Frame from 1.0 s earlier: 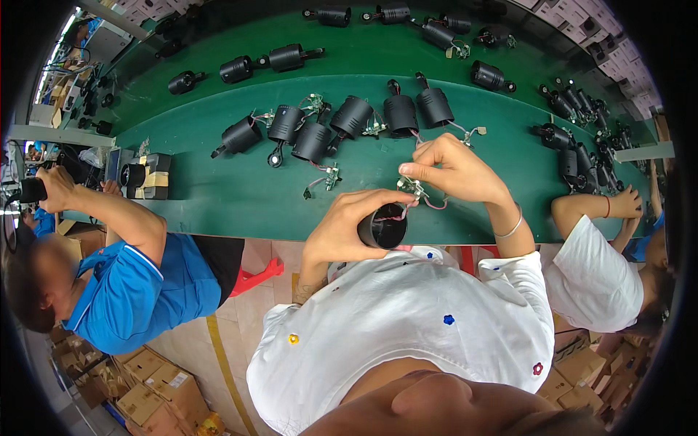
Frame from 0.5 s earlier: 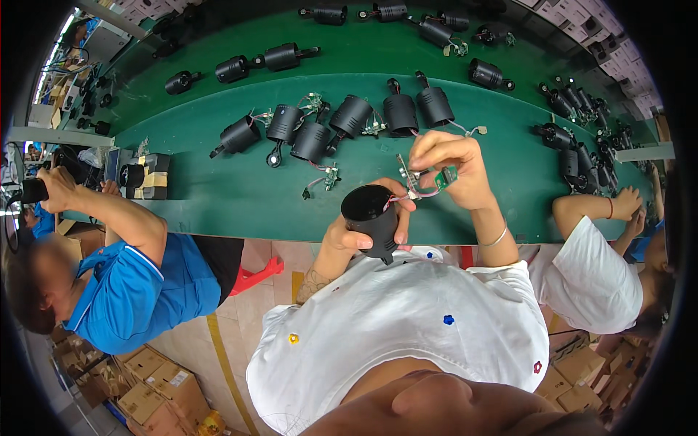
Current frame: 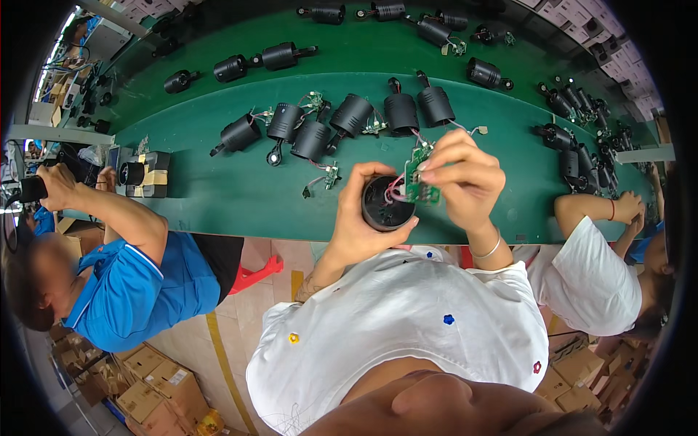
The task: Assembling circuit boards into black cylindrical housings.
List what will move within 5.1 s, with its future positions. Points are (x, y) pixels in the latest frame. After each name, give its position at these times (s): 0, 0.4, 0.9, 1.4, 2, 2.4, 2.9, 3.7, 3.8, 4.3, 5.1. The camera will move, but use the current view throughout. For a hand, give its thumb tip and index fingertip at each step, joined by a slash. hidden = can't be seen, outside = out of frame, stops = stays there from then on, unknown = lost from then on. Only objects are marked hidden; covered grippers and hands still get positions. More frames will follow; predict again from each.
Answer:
green circuit board with wires: (420, 177) (385, 198) (383, 206) (390, 212) (385, 206) (389, 206) (383, 215) (380, 204) (381, 204) (383, 194) (375, 202)
left hand: (411, 225)/(390, 167) (403, 221)/(392, 176) (402, 219)/(396, 182) (411, 219)/(399, 182) (404, 217)/(397, 185) (407, 217)/(394, 171) (411, 218)/(352, 151) (406, 206)/(357, 146) (405, 206)/(359, 147) (400, 201)/(381, 158) (394, 200)/(373, 184)
right hand: (419, 184)/(422, 179) (401, 202)/(392, 211) (404, 212)/(394, 218) (406, 216)/(397, 221) (402, 217)/(395, 217) (403, 213)/(398, 203) (391, 227)/(371, 199) (388, 213)/(390, 199) (387, 210)/(391, 199) (389, 203)/(392, 199) (375, 217)/(388, 217)

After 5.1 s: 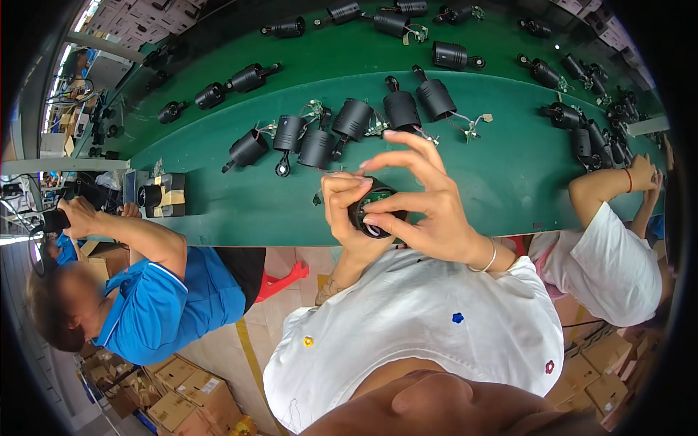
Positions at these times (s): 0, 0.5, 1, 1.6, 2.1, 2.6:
left hand: (397, 199)/(372, 186) (391, 193)/(369, 183) (399, 200)/(370, 181) (399, 208)/(368, 179) (371, 212)/(374, 180) (369, 207)/(376, 175)
right hand: (377, 218)/(389, 217) (368, 219)/(378, 176) (373, 231)/(373, 171) (377, 222)/(381, 165) (373, 218)/(379, 169) (373, 216)/(375, 170)

